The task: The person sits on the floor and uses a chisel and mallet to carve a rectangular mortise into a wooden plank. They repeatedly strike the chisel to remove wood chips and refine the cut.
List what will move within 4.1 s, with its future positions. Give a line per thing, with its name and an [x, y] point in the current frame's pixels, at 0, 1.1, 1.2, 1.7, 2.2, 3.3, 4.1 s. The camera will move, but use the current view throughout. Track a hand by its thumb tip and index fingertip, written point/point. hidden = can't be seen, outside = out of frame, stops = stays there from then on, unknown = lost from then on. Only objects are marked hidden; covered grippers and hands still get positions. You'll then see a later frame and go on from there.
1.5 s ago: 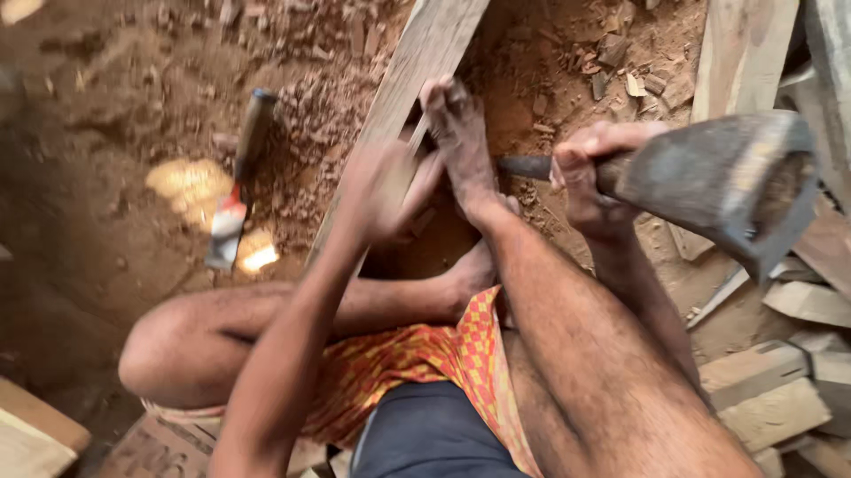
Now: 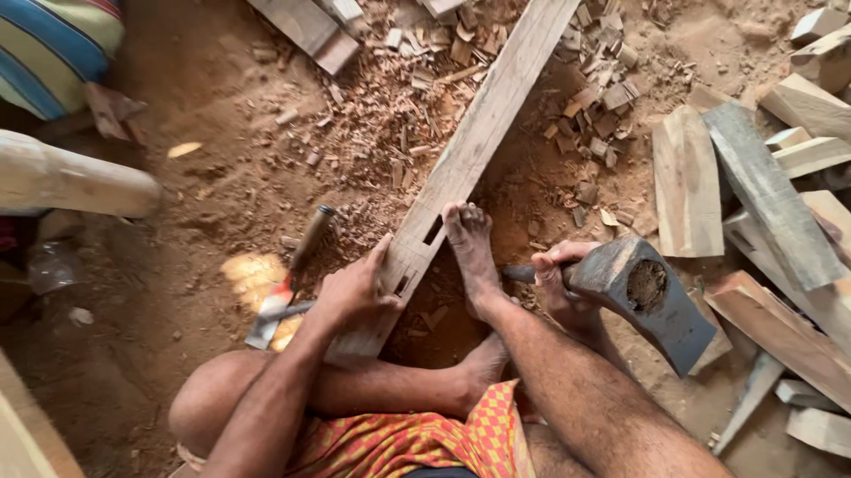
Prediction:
iron-headed adze hammer: [625, 285] [599, 277] [600, 281] [606, 280] [598, 264] [584, 255] [585, 249]
narrow wooden-handled mortise chisel: [299, 309] [319, 301] [316, 306] [329, 297] [334, 291] [332, 287] [335, 281]
left hand: [396, 298]/[380, 237] [391, 283]/[377, 258] [390, 286]/[379, 257] [395, 279]/[385, 250] [393, 274]/[389, 251] [388, 269]/[384, 237] [393, 263]/[387, 239]
right hand: [452, 223]/[453, 222] [455, 230]/[441, 208] [452, 229]/[442, 213] [453, 225]/[442, 206] [522, 252]/[534, 249] [516, 246]/[527, 243] [517, 246]/[526, 240]

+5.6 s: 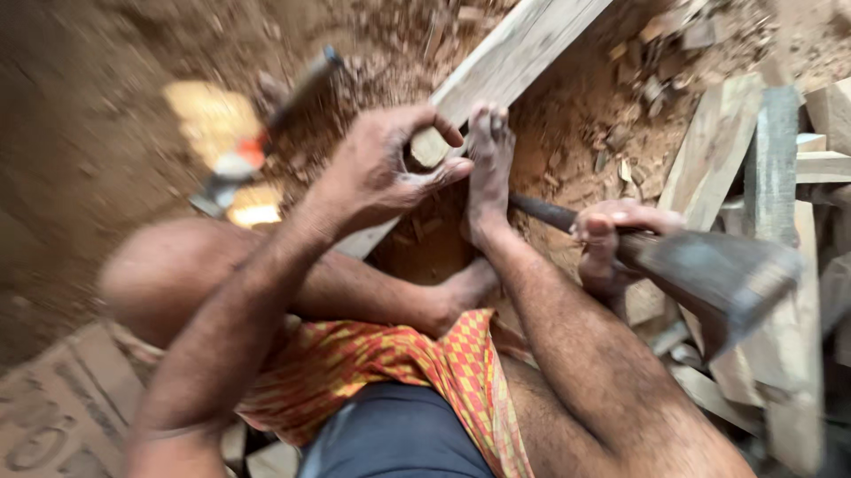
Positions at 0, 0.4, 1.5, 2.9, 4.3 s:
iron-headed adze hammer: [691, 266] [741, 297] [490, 193] [588, 170] [626, 217]
narrow wooden-handled mortise chisel: [428, 149] [416, 172] [418, 209] [423, 146] [437, 229]
left hand: [450, 174]/[435, 146] [469, 184]/[443, 169] [453, 213]/[453, 185] [456, 164]/[443, 161] [481, 248]/[472, 236]
right hand: [470, 137]/[482, 105] [439, 174]/[486, 120] [506, 209]/[511, 171] [522, 172]/[527, 160] [537, 187]/[557, 175]

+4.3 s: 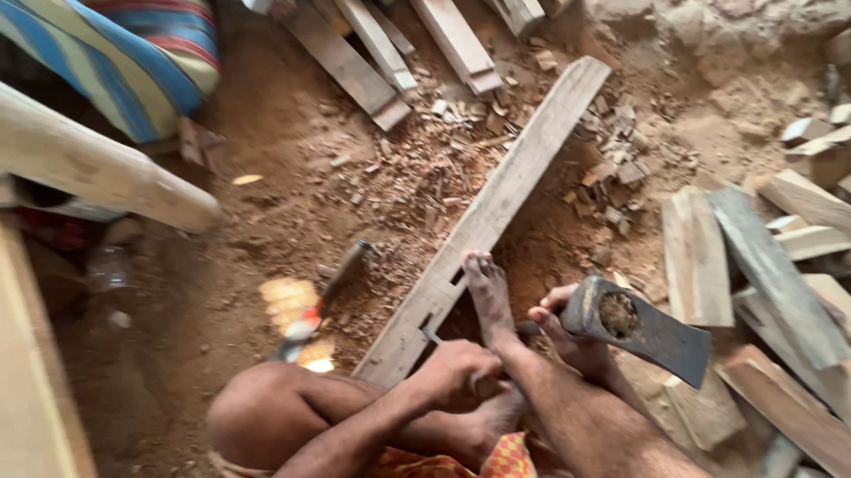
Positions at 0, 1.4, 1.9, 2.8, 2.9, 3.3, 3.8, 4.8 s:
iron-headed adze hammer: [618, 321] [657, 312] [517, 312] [660, 340] [655, 326] [671, 346] [686, 376] [491, 296]
narrow wooden-handled mortise chisel: [459, 361] [457, 336] [436, 346] [394, 367] [399, 354] [396, 299] [440, 315] [443, 327]
left hand: [500, 372]/[490, 362] [484, 331]/[459, 334] [472, 294]/[476, 280] [404, 372]/[393, 384] [411, 366]/[400, 376] [435, 325]/[412, 314] [472, 325]/[450, 323] [459, 334]/[461, 318]
right hand: [535, 311]/[547, 298] [565, 317]/[583, 308] [494, 316]/[490, 306] [469, 267]/[465, 256] [474, 265]/[467, 249] [469, 265]/[466, 266] [474, 277]/[469, 245] [509, 292]/[498, 272]

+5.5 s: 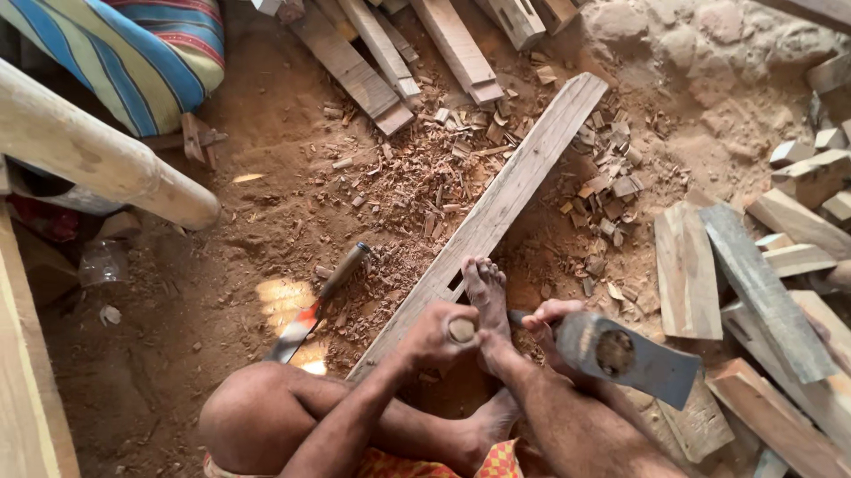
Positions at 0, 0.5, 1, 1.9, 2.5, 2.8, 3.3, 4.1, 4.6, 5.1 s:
iron-headed adze hammer: [612, 353] [488, 330] [628, 373] [521, 313] [583, 342] [614, 348] [611, 364] [619, 375] [616, 381] [618, 386]
narrow wooden-handled mortise chisel: [460, 329] [462, 348] [464, 368] [452, 331] [449, 334] [459, 340] [410, 309] [343, 330] stops
left hand: [481, 340]/[474, 335] [464, 344]/[461, 331] [492, 361]/[473, 357] [475, 334]/[478, 326] [481, 342]/[459, 339] [488, 345]/[470, 340] [473, 326]/[458, 316] [418, 347]/[398, 314] stops
right hand: [465, 270]/[464, 248] [498, 327]/[484, 307] [471, 277]/[465, 253] [508, 343]/[494, 315] [549, 352]/[519, 320] [471, 316]/[454, 284] [482, 300]/[468, 267] [484, 300]/[476, 269] [486, 297]/[473, 268] [478, 297]/[469, 264]

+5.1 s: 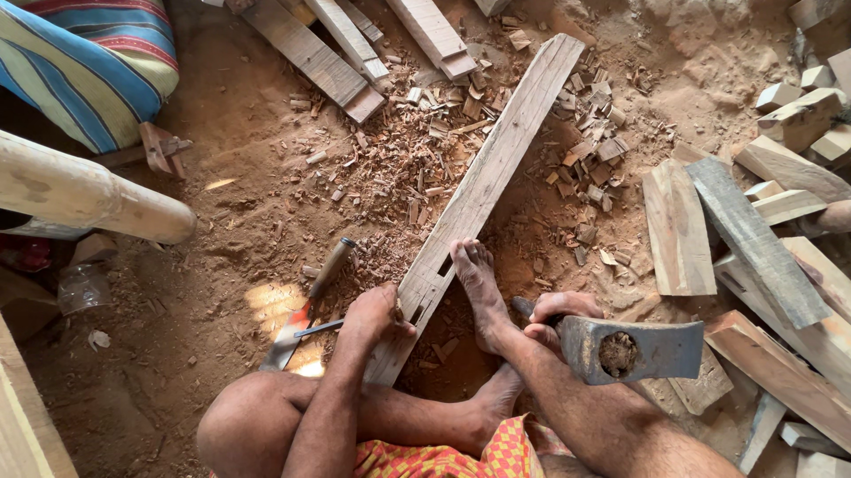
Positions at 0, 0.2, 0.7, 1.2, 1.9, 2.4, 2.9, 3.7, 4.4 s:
iron-headed adze hammer: [616, 351] [615, 350] [622, 350] [620, 350] [618, 352] [616, 355] [626, 353] [621, 361] [575, 382]
narrow wooden-handled mortise chisel: [336, 324] [337, 324] [338, 323] [337, 323] [336, 323] [336, 324] [338, 323] [335, 325] [315, 328]
right hand: [470, 277]/[457, 246] [468, 271]/[464, 242] [467, 274]/[463, 244] [464, 276]/[459, 245] [467, 276]/[459, 244] [468, 264]/[465, 245] [464, 274]/[461, 244] [464, 266]/[460, 238] [494, 305]/[490, 280]

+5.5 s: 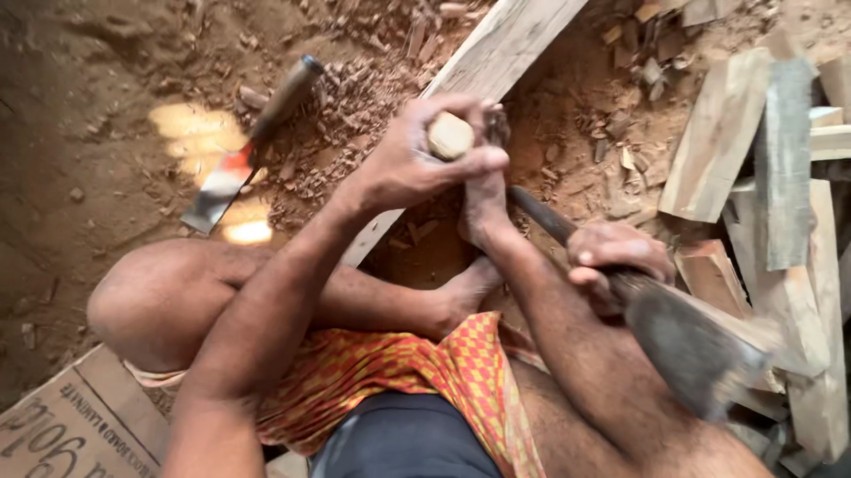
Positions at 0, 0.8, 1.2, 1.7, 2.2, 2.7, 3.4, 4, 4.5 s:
iron-headed adze hammer: [665, 325] [726, 329] [548, 164] [533, 142] outside [487, 162] [512, 203] [630, 226] [698, 294]
narrow wooden-handled mortise chisel: [449, 137] [473, 169] [460, 180] [455, 154] [451, 132] hidden hidden [431, 143] [478, 130]
left hand: [496, 171]/[472, 150] [508, 192]/[486, 180] [492, 198]/[496, 170] [485, 167]/[481, 144] [484, 147]/[473, 142] [455, 170]/[442, 157] [468, 100]/[449, 91] [475, 138]/[460, 127] [514, 151]/[489, 136]
right hand: [470, 137]/[465, 113] [481, 145]/[461, 125] [472, 145]/[456, 122] [489, 181]/[493, 155] outside [492, 176]/[493, 147] [493, 154]/[496, 124] [455, 117]/[453, 97] [476, 134]/[456, 132]

